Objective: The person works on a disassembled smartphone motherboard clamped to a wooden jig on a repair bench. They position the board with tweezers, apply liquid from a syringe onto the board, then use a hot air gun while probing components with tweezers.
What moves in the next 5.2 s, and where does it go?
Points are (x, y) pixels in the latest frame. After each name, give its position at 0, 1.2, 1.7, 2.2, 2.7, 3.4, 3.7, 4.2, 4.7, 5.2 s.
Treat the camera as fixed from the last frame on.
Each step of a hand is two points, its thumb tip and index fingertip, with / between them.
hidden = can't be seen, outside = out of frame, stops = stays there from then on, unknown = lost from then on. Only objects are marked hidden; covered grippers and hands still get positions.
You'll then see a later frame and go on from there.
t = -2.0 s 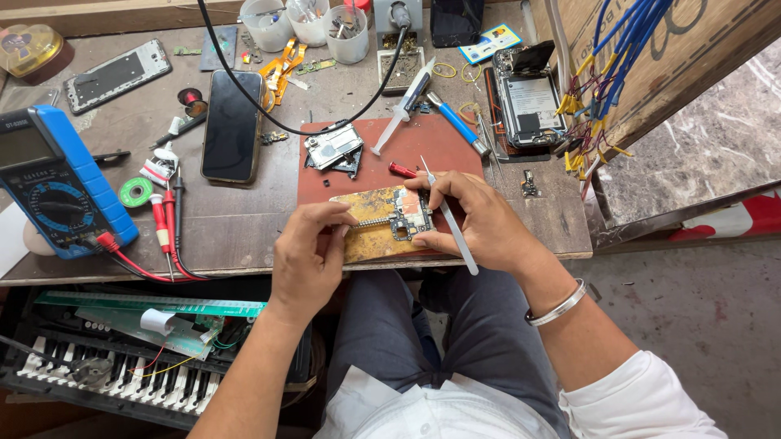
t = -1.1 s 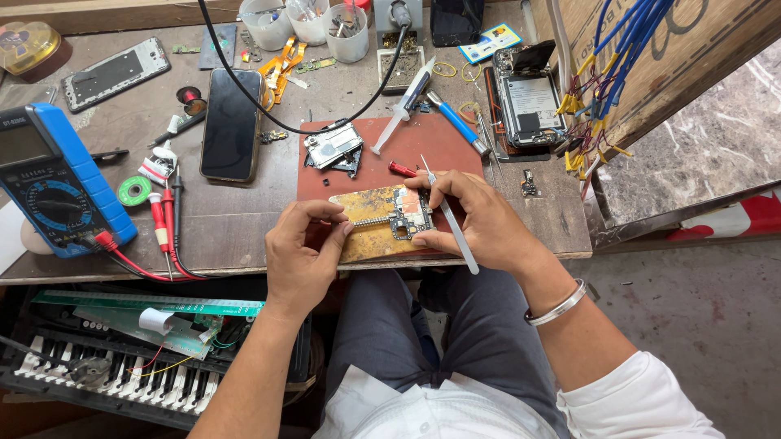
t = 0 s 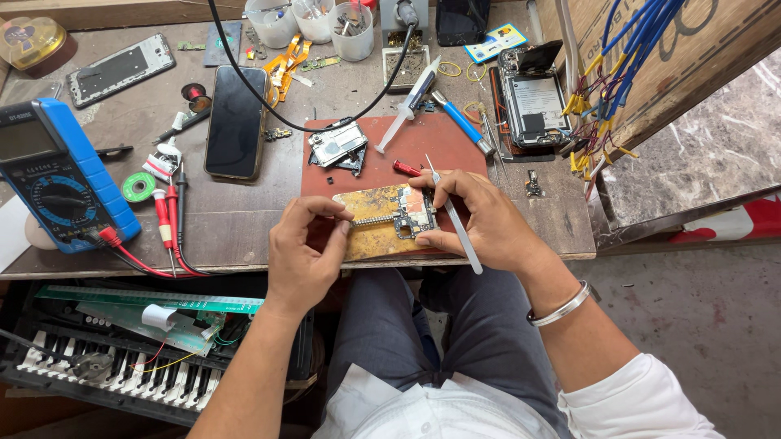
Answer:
silver metal tweezers: (455, 219) (461, 217) (460, 219) (519, 213) (356, 263) (322, 274) (323, 270) (320, 270) (323, 279) (325, 277)
left hand: (345, 222)/(338, 210) (352, 226)/(344, 208) (354, 226)/(342, 194) (343, 233)/(332, 206) (310, 255)/(291, 225) (298, 264)/(278, 235) (300, 264)/(278, 235) stops
right hand: (420, 243)/(446, 205) (425, 242)/(450, 204) (427, 243)/(450, 204) (496, 193)/(482, 175) (325, 270)/(311, 244) (310, 282)/(295, 269) (312, 275)/(301, 267) (305, 278)/(295, 267) (308, 279)/(287, 262) (308, 273)/(312, 270)

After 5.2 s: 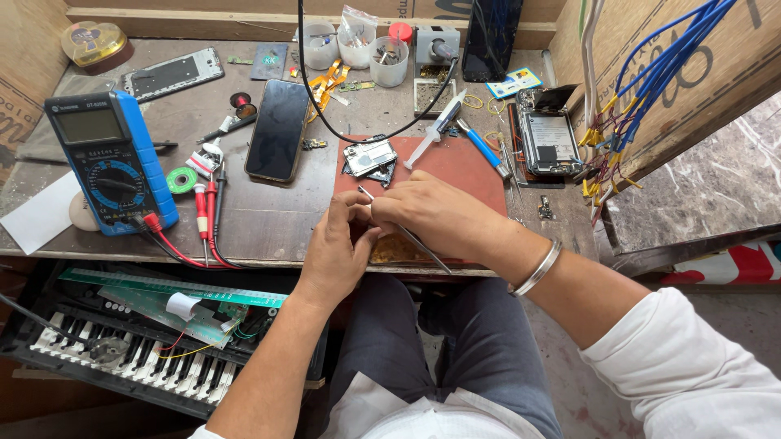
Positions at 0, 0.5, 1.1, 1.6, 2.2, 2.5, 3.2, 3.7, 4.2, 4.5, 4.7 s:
silver metal tweezers: (405, 232) (399, 236) (403, 231) (405, 238) (392, 240) (385, 238) (491, 268) (547, 223) (534, 196) (528, 179) (529, 179)
left hand: (379, 230)/(364, 199) (373, 229)/(353, 212) (375, 225)/(352, 212) (383, 228)/(357, 214) (378, 231)/(356, 208) (375, 231)/(352, 211) (385, 224)/(387, 204) (417, 199)/(409, 197) (419, 174)/(415, 170) (418, 161)/(416, 155) (415, 163)/(413, 157)
right hand: (392, 228)/(394, 225) (382, 240)/(379, 226) (390, 226)/(381, 217) (394, 222)/(394, 221) (384, 236)/(378, 224) (386, 231)/(376, 218) (452, 237)/(472, 238) (521, 201)/(539, 201) (508, 178)/(527, 177) (505, 166)/(518, 162) (505, 168)/(518, 164)

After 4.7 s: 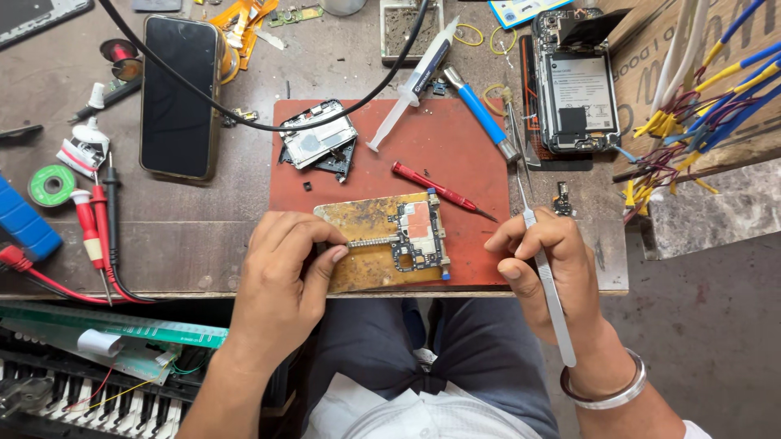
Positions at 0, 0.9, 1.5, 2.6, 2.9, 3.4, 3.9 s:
silver metal tweezers: (543, 266) (519, 299) (450, 272) stops
syringe with blue label: (411, 88) (411, 88) (412, 95) (561, 155) (535, 184) (520, 188) (525, 186)
left hand: (339, 249)/(333, 242) outside/(266, 438) outside/(258, 405) outside/(278, 393) outside/(265, 382) outside/(274, 385) outside/(269, 393)
right hand: (500, 271)/(525, 249) (499, 363)/(540, 359) (409, 262)/(358, 227) (622, 357)/(661, 315) (562, 367)/(691, 295) (561, 372)/(697, 314) (568, 370)/(682, 316)

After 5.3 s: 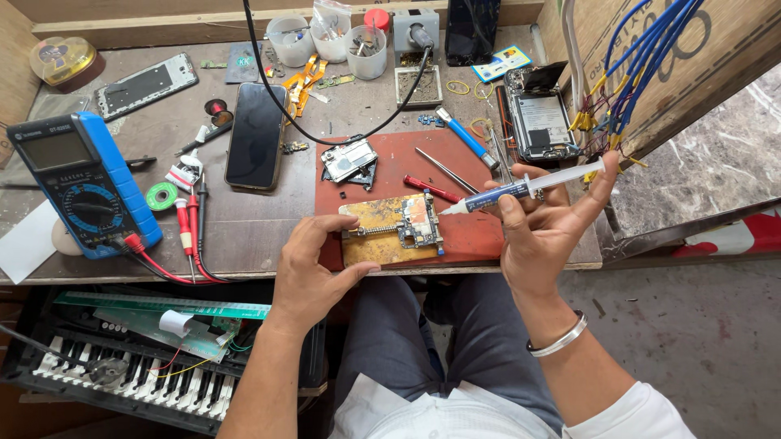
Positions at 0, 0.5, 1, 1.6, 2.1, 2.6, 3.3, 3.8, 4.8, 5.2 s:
right hand: (506, 196)/(609, 160) (498, 201)/(599, 162) (495, 201)/(595, 161) (495, 201)/(593, 162) (495, 200)/(591, 161) (497, 199)/(591, 163) (497, 200)/(592, 162) (496, 201)/(591, 163) (501, 205)/(597, 164) (487, 199)/(590, 155)

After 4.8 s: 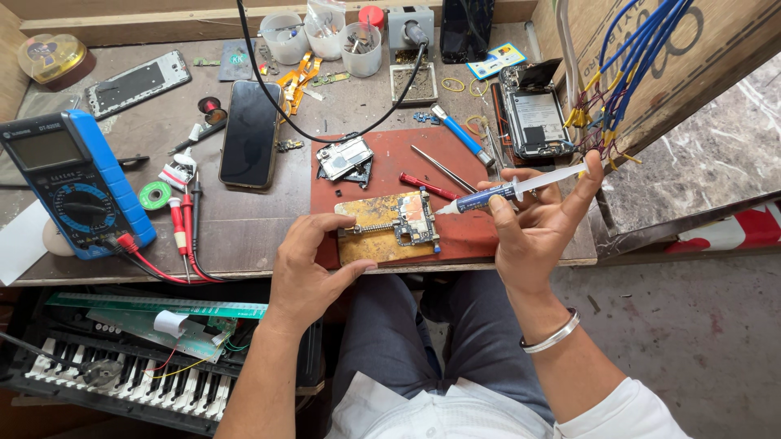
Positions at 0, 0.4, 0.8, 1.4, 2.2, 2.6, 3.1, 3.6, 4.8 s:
syringe with blue label: (511, 190) (505, 188) (430, 153) (379, 142) (396, 123) stops
left hand: (373, 264)/(349, 222) (365, 272)/(342, 229) (357, 275)/(334, 233) (355, 272)/(333, 229) (365, 264)/(342, 221) (365, 266)/(340, 224) (365, 263)/(343, 221) (371, 251)/(348, 207) unknown
right hand: (497, 201)/(592, 159) (483, 194)/(586, 148) (427, 168)/(417, 166) (370, 143)/(357, 143) (628, 402)/(644, 379) outside (565, 304)/(569, 252) (483, 199)/(481, 177) (448, 143)/(457, 134)

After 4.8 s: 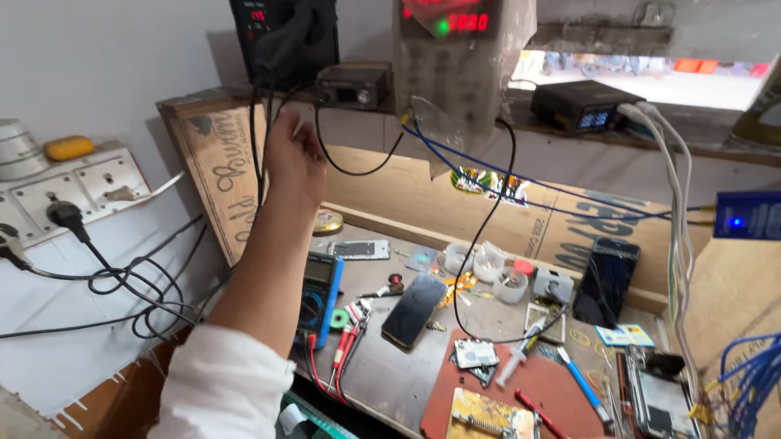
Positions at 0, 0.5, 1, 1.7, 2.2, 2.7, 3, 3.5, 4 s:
black hot air gun: (288, 43) (284, 15) (338, 172) outside (443, 372) (511, 368) stops
left hand: (282, 85)/(297, 95) outside unknown
right hand: (557, 404)/(567, 400) (566, 394)/(573, 393) outside outside outside outside outside outside outside

